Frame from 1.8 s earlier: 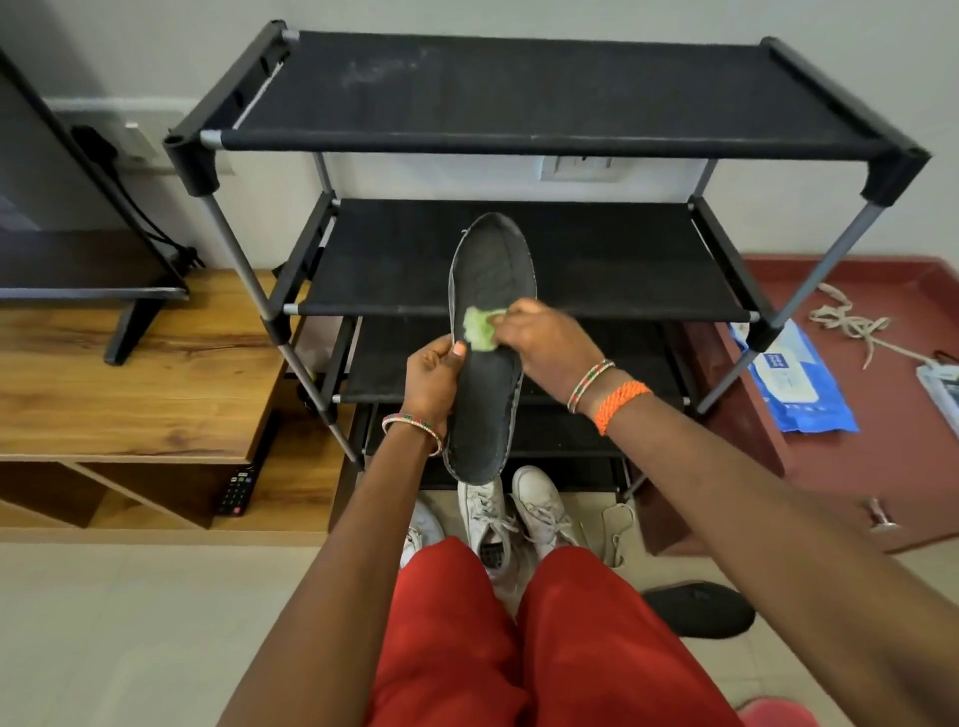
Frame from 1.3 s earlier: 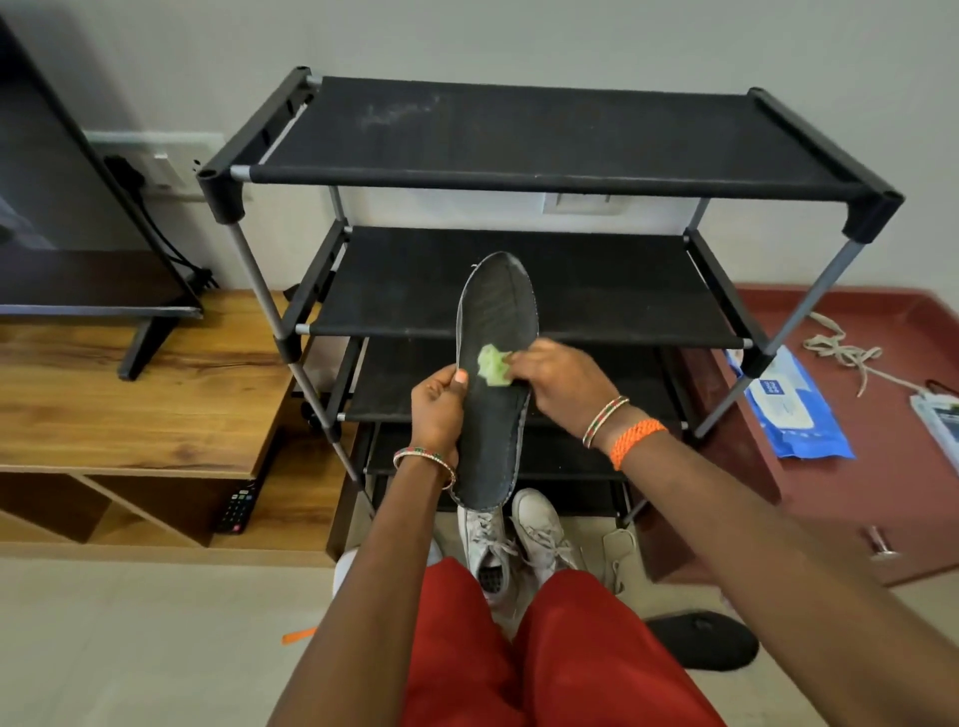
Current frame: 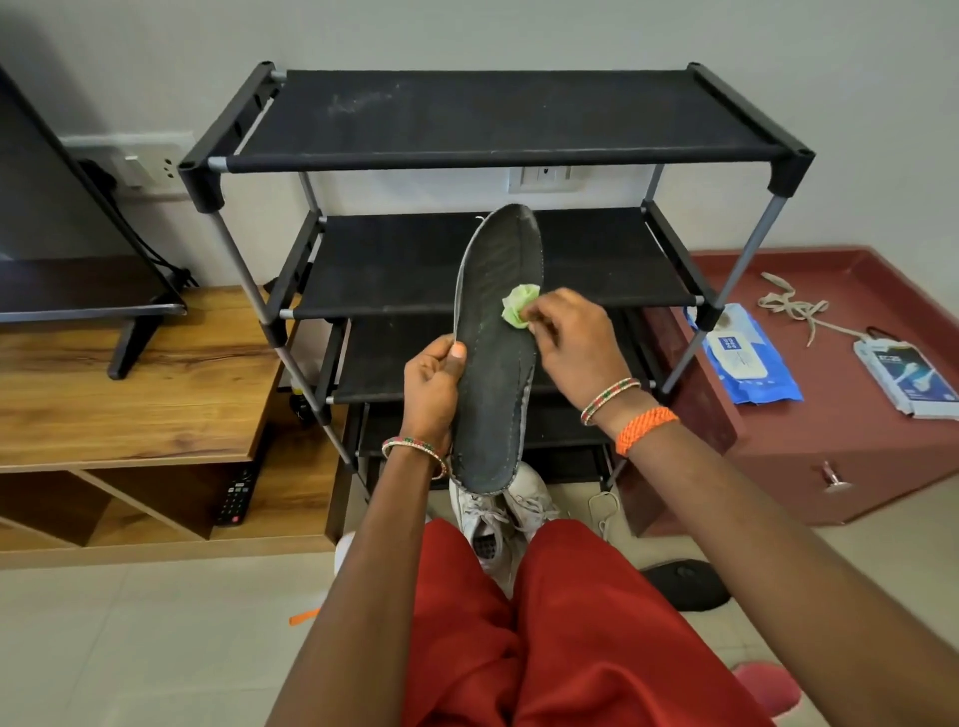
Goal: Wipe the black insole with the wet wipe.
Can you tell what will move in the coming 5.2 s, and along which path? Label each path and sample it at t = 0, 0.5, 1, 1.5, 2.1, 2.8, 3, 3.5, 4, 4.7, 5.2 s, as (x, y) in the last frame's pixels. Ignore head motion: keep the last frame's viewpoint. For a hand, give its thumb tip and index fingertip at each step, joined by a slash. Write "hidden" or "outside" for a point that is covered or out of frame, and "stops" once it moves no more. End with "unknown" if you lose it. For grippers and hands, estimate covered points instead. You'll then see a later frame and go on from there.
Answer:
black insole: (496, 349) (513, 370) (518, 383) (526, 403) (527, 401) (527, 430) (547, 444) (558, 452) (567, 474) (549, 466) (549, 464)
light green wet wipe: (520, 304) (471, 360) (455, 344) (457, 320) (462, 337) (474, 392) (476, 354) (469, 360) (475, 370) (480, 362) (472, 339)
left hand: (462, 346)/(483, 353) (468, 362)/(497, 346) (465, 362)/(513, 342) (466, 363)/(530, 347) (455, 354)/(521, 341) (439, 355)/(523, 342) (476, 356)/(531, 345) (472, 356)/(531, 338) (481, 371)/(544, 356) (485, 350)/(540, 344) (469, 335)/(540, 330)
right hand: (537, 326)/(526, 317) (483, 379)/(482, 354) (483, 361)/(470, 344) (481, 341)/(471, 324) (491, 357)/(480, 338) (503, 407)/(487, 392) (502, 377)/(488, 361) (496, 385)/(484, 365) (501, 394)/(487, 371) (508, 381)/(485, 370) (505, 360)/(478, 339)

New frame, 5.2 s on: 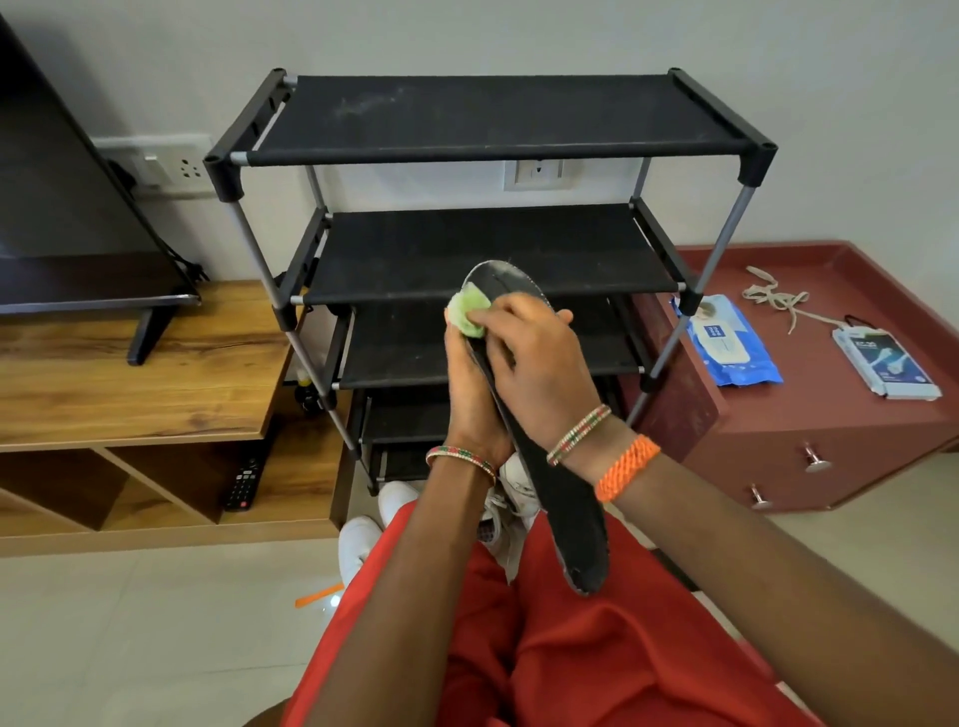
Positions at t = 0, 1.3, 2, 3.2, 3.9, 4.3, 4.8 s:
black insole: (538, 426) (501, 427) (511, 443) (536, 454) (580, 484) (574, 469) (551, 463)
light green wet wipe: (468, 310) (455, 360) (496, 345) (498, 306) (497, 299) (508, 298) (499, 295)
left hand: (465, 307)/(530, 307) (393, 309)/(493, 299) (463, 324)/(510, 331) (444, 322)/(510, 319) (476, 327)/(544, 320) (470, 324)/(549, 318) (451, 318)/(537, 318)
right hand: (497, 328)/(473, 311) (486, 386)/(468, 383) (496, 356)/(487, 341) (502, 324)/(495, 304) (525, 324)/(500, 317) (531, 322)/(507, 309) (534, 319)/(504, 301)

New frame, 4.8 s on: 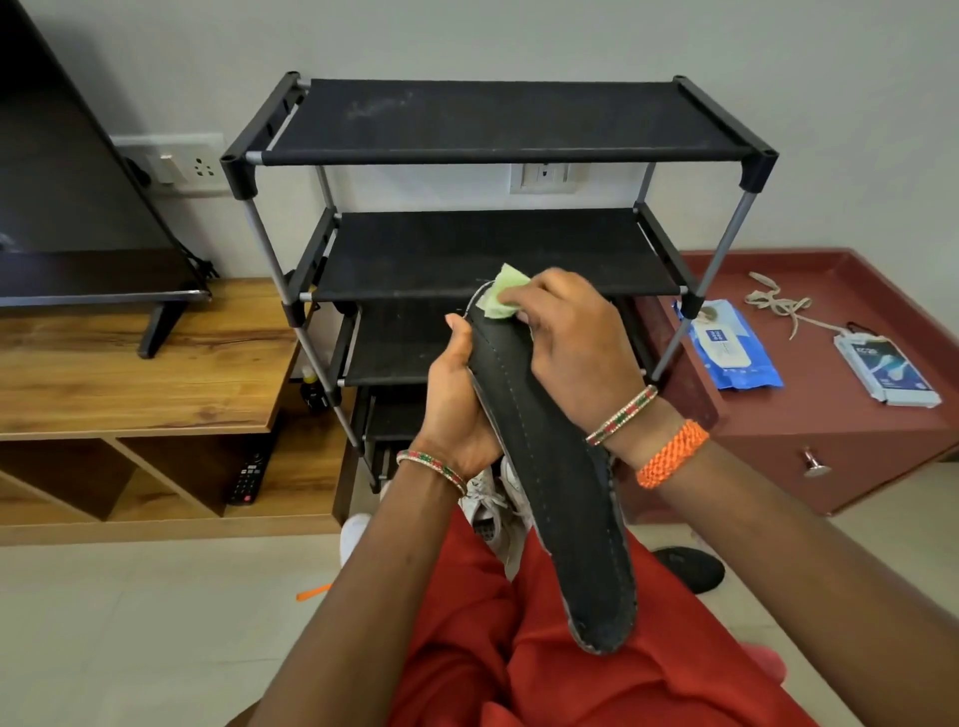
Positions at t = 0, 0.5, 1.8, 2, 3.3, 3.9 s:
black insole: (551, 457) (547, 472) (512, 448) (534, 462) (504, 463) (475, 454)
light green wet wipe: (503, 292) (490, 351) (432, 365) (454, 299) (466, 318) (467, 400)
left hand: (457, 315)/(540, 316) (460, 323)/(536, 317) (454, 323)/(485, 296) (476, 326)/(516, 311) (414, 336)/(490, 329) (383, 346)/(447, 320)
right hand: (537, 317)/(508, 298) (530, 347)/(494, 356) (471, 377)/(428, 376) (477, 336)/(444, 299) (493, 345)/(452, 314) (501, 421)/(463, 410)

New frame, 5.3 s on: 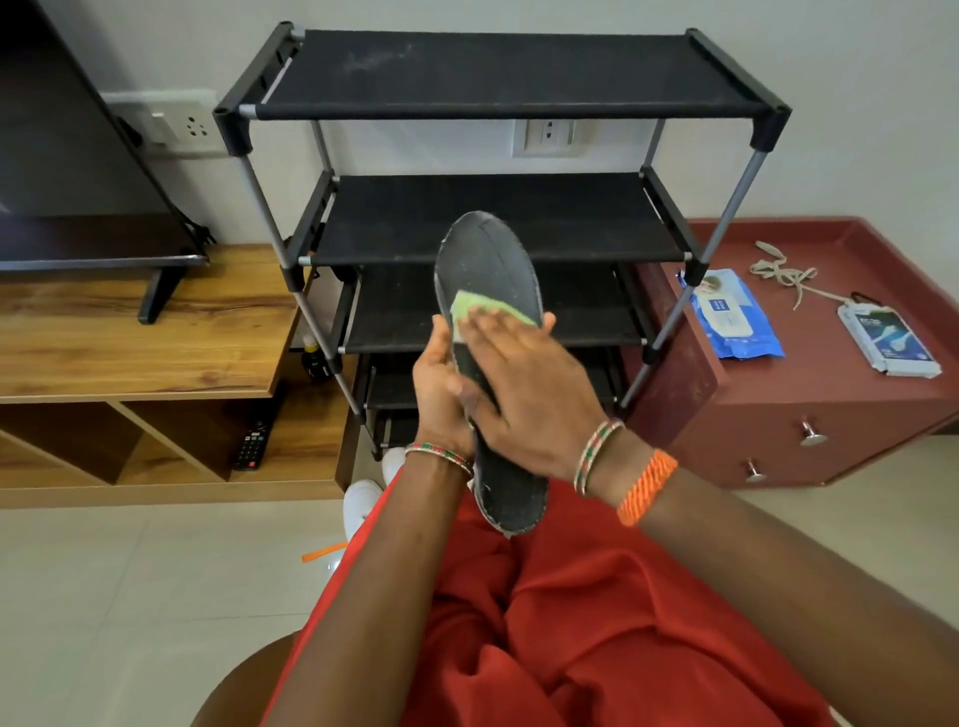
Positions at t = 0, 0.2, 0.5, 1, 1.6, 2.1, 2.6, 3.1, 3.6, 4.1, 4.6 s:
black insole: (494, 372) (509, 385) (513, 392) (507, 402) (486, 400) (506, 411) (515, 413) (503, 406) (504, 409) (494, 411) (511, 427)
light green wet wipe: (482, 312) (503, 278) (512, 278) (507, 263) (503, 305) (482, 296) (510, 312) (509, 341) (510, 344) (498, 342) (541, 246)
left hand: (444, 320)/(514, 314) (466, 325)/(513, 323) (475, 325)/(520, 326) (471, 326)/(531, 333) (438, 344)/(500, 329) (445, 334)/(515, 324) (498, 341)/(536, 334) (498, 347)/(493, 342) (491, 349)/(486, 345) (480, 351)/(474, 354) (448, 339)/(526, 339)
right hand: (452, 373)/(470, 317) (458, 335)/(488, 281) (464, 327)/(499, 284) (472, 311)/(496, 267) (468, 361)/(485, 307) (480, 330)/(459, 309) (518, 304)/(538, 241) (539, 316)/(526, 319) (530, 350)/(525, 323) (546, 358)/(537, 293) (551, 268)/(558, 242)

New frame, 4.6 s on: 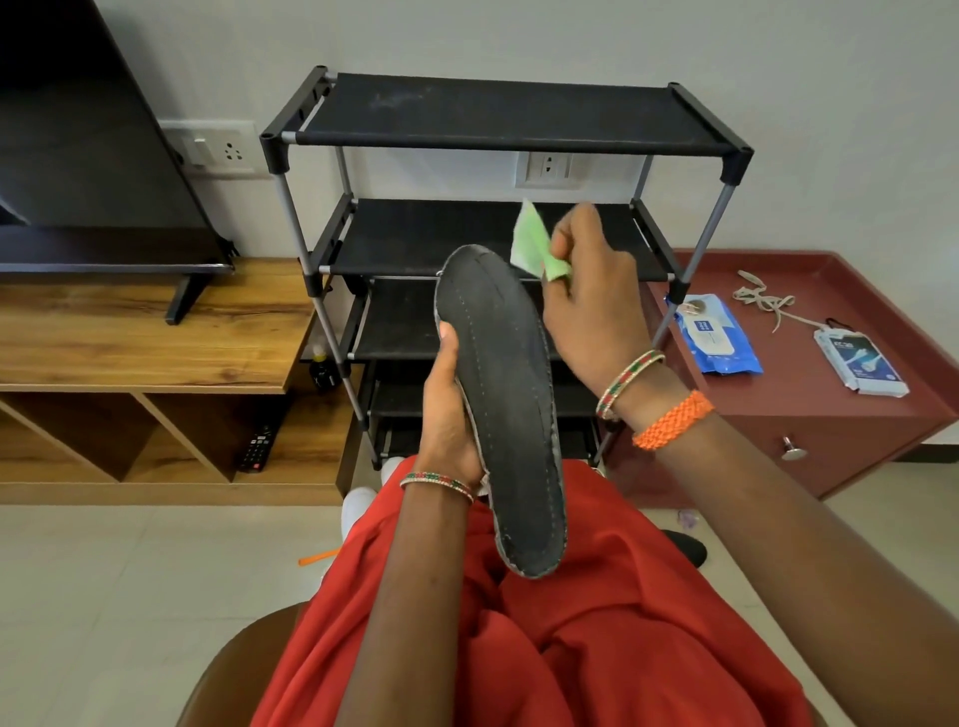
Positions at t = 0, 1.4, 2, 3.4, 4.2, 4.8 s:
black insole: (506, 405) (511, 417) (516, 427) (527, 431) (533, 437) (511, 432)
light green wet wipe: (535, 247) (517, 344) (503, 321) (516, 270) (542, 274) (487, 329)
left hand: (454, 326)/(521, 328) (463, 339)/(511, 328) (459, 339)/(546, 348) (472, 337)/(554, 352) (476, 342)/(561, 359) (455, 336)/(530, 339)
right hand: (543, 266)/(549, 243) (516, 312)/(517, 274) (528, 343)/(506, 346) (551, 301)/(510, 287) (567, 293)/(532, 280) (472, 369)/(476, 362)

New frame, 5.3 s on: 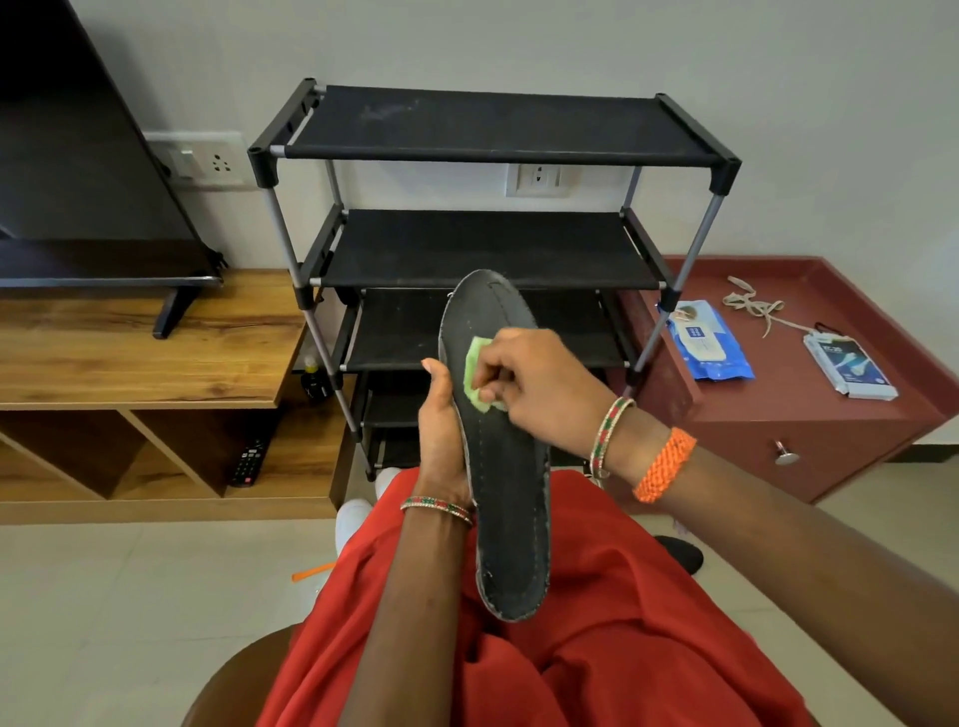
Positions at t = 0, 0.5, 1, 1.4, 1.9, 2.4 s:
black insole: (502, 442) (491, 411) (454, 402) (441, 390) (429, 386) (432, 368)
light green wet wipe: (479, 372) (497, 326) (474, 394) (469, 385) (472, 387) (476, 411)
left hand: (435, 359)/(510, 353) (425, 341)/(494, 341) (399, 338)/(454, 336) (373, 338)/(428, 332) (381, 345)/(434, 328) (378, 323)/(437, 301)
right hand: (495, 386)/(484, 391) (528, 350)/(483, 312) (504, 416)/(464, 418) (506, 409)/(466, 418) (501, 404)/(462, 407) (500, 434)/(470, 440)

